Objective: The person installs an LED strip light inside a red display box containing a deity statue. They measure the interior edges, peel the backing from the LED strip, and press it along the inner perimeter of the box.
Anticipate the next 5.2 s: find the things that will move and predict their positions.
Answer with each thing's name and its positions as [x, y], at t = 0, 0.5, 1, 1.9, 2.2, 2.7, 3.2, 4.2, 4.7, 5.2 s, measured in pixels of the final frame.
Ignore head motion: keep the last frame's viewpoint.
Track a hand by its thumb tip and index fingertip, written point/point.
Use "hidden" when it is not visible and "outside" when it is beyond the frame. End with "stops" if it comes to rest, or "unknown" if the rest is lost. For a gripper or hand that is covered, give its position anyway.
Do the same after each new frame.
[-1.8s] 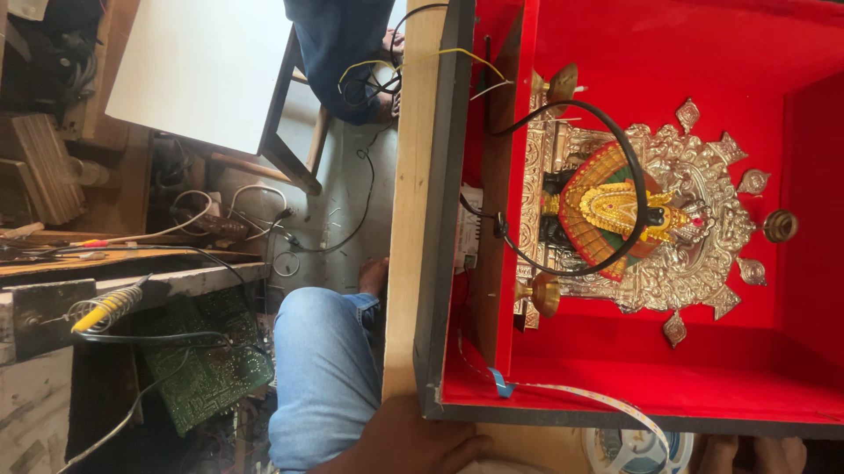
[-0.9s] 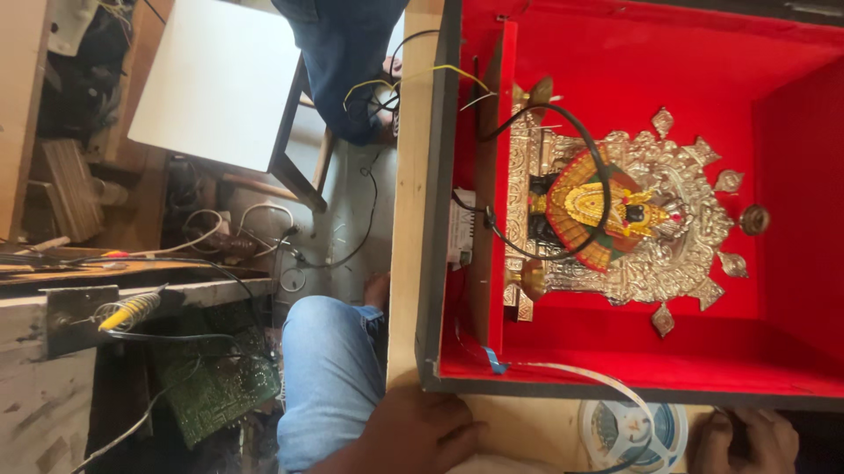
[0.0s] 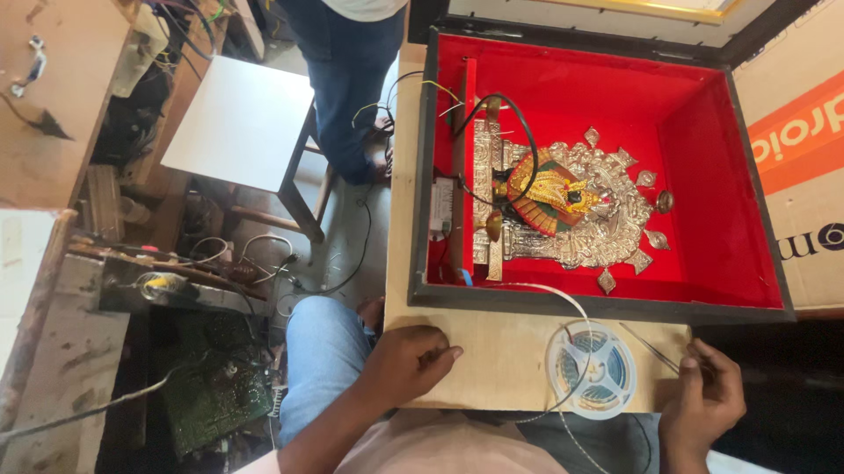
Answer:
left hand: [457, 356]/[442, 359] [428, 332]/[419, 330] [453, 238]/[450, 232] [452, 243]/[452, 234] [455, 242]/[453, 232] [446, 234]/[453, 225] [439, 230]/[442, 220] [453, 239]/[453, 240] [453, 235]/[455, 234] [453, 247]/[455, 239]
right hand: [689, 358]/[695, 349] [707, 360]/[718, 353] [507, 256]/[507, 204] [482, 251]/[481, 215] [479, 248]/[480, 215] [484, 249]/[479, 216] [492, 245]/[487, 209] stops

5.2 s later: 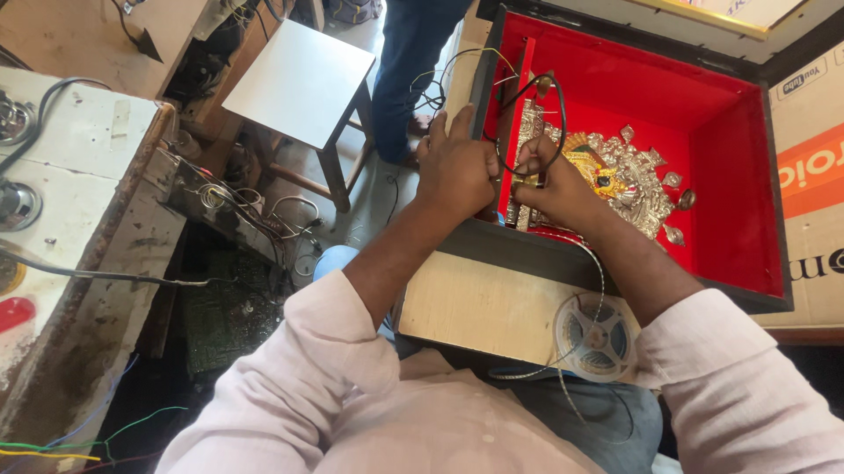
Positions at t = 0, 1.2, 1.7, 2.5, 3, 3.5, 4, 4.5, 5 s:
white LED strip: [584, 248] [584, 248] [584, 248] [584, 248] [598, 252] [593, 226] [574, 212] [510, 202] [508, 217]
blue adhesive backing tape: [501, 219] [501, 219] [501, 219] [501, 219] [501, 219] [533, 213] [553, 225] [572, 237] [566, 240]
left hand: [487, 185]/[490, 178] [499, 169]/[496, 168] [492, 177]/[491, 170] [478, 180]/[489, 163] [503, 191]/[530, 182] [490, 193]/[512, 190] [552, 192]/[568, 177] [491, 177]/[502, 170] [496, 204]/[478, 194]
right hand: [519, 195]/[521, 165] [523, 197]/[524, 165] [519, 195]/[522, 167] [552, 185]/[543, 134] [566, 239]/[556, 220] [565, 221]/[549, 213] [542, 244]/[536, 212] [551, 238]/[533, 217] [541, 241]/[528, 234]

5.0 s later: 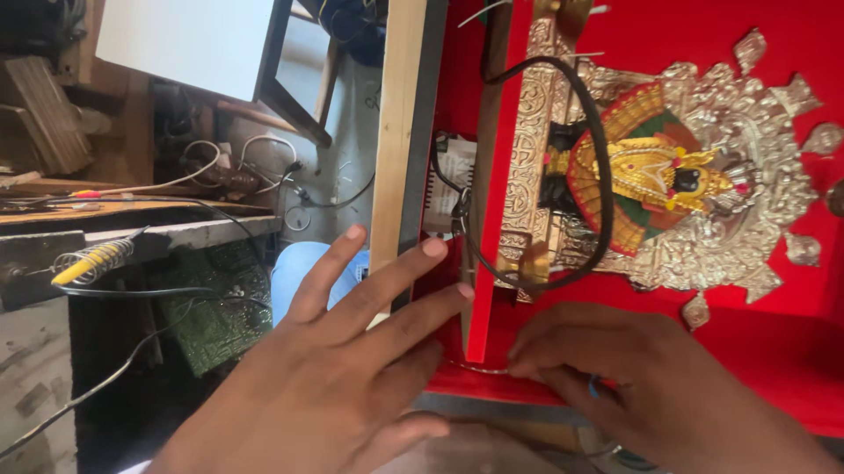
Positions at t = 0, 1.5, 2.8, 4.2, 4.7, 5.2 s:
white LED strip: [488, 370] [503, 367] [472, 390] [481, 374] [494, 397] [508, 416]
blue adhesive backing tape: [595, 386] hidden hidden hidden hidden [583, 404]
left hand: [445, 441]/[423, 358] [438, 385]/[424, 377] [441, 456]/[410, 391] [444, 385]/[431, 371] [448, 417]/[437, 380] outside/[453, 419]
right hand: [549, 394]/[527, 374] [561, 385]/[542, 378] [546, 401]/[515, 398] [545, 389]/[517, 389] [534, 378]/[516, 380] [552, 380]/[522, 382]

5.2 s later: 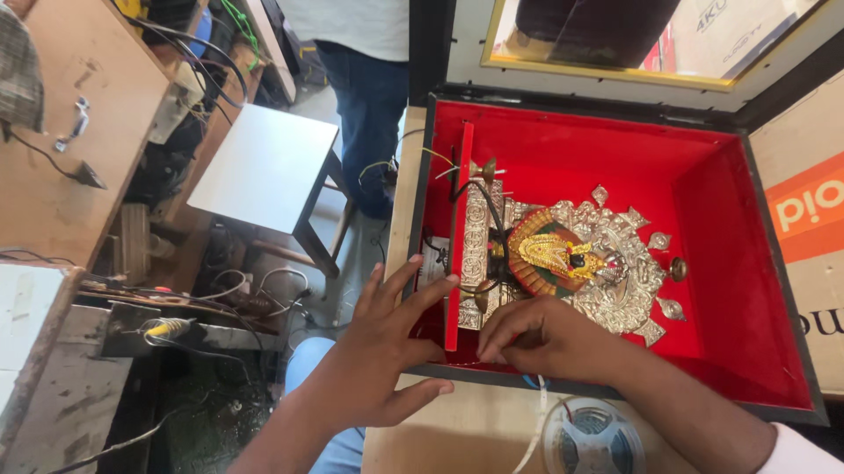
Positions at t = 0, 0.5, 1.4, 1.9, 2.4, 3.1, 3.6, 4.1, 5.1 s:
white LED strip: [475, 365] [464, 361] [459, 362] [455, 365] [459, 358] [525, 366] [531, 357] [546, 389] [558, 374]
blue adhesive backing tape: [530, 382] hidden hidden hidden [475, 267] [493, 308] [591, 360] [537, 351] [537, 351]
left hand: [449, 393]/[441, 370] [451, 388]/[433, 363] [448, 371]/[420, 363] [450, 365]/[432, 355] [450, 370]/[420, 357] [470, 403]/[476, 356] [477, 377]/[486, 360] [475, 395]/[489, 369] [473, 392]/[489, 369]
right hand: [506, 363]/[487, 362] [511, 366]/[490, 363] [513, 373]/[484, 367] [511, 382]/[476, 378] [501, 380]/[491, 375] [520, 369]/[499, 366] [691, 398]/[651, 376] outside/[586, 470] [626, 384]/[623, 382]

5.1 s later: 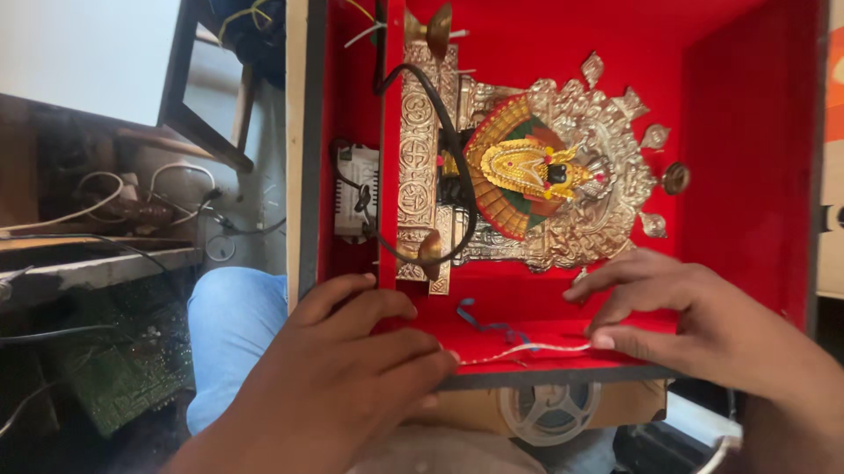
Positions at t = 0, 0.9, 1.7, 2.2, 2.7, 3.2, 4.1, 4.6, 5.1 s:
white LED strip: [525, 349] [483, 369] [489, 393] [491, 391] [509, 390] [510, 388] [588, 355] [622, 355] [631, 362]
blue adhesive backing tape: [485, 324] [485, 324] [485, 324] [485, 324] [485, 324] [485, 324] [618, 332] [717, 344] [675, 320]
left hand: [417, 400]/[438, 368] [427, 379]/[419, 358] [429, 368]/[431, 365] [442, 359]/[448, 347] [472, 368]/[465, 365] [445, 372]/[460, 364] [529, 389]/[528, 360] [560, 391]/[563, 357] [578, 372]/[580, 356]
right hand: [601, 345]/[595, 338] [545, 332]/[511, 322] [553, 363]/[527, 360] [556, 379]/[526, 372] [574, 392]/[543, 366] [584, 385]/[585, 365] [661, 321]/[621, 313] [806, 336]/[769, 309] [704, 368]/[660, 295]

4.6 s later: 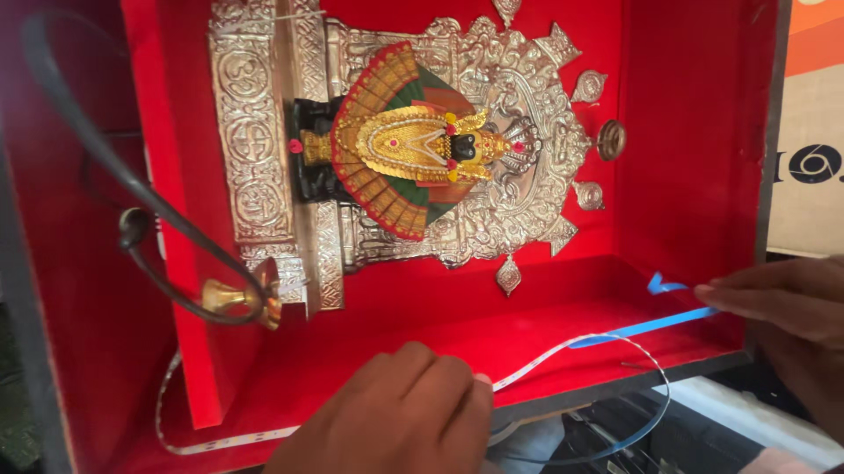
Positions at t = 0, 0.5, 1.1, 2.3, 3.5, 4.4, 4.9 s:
white LED strip: [543, 358] [551, 362] [539, 369] [551, 389] outside hidden hidden
blue adhesive backing tape: [653, 323] [615, 312] stops
white plastic LED reel: [483, 429] [483, 429] [483, 429] [483, 429] [483, 429] [390, 432] [332, 349]
left hand: [457, 430]/[462, 387] [478, 407]/[477, 390] [479, 391]/[474, 390] [484, 381]/[470, 396] [464, 452]/[477, 408] outside/[388, 467] [263, 389]/[273, 351]
right hand: [743, 314]/[706, 287] [622, 391]/[575, 300] [623, 348]/[567, 344] [683, 359]/[605, 367] [697, 383]/[639, 372] [574, 392]/[583, 372] [683, 263]/[700, 240]

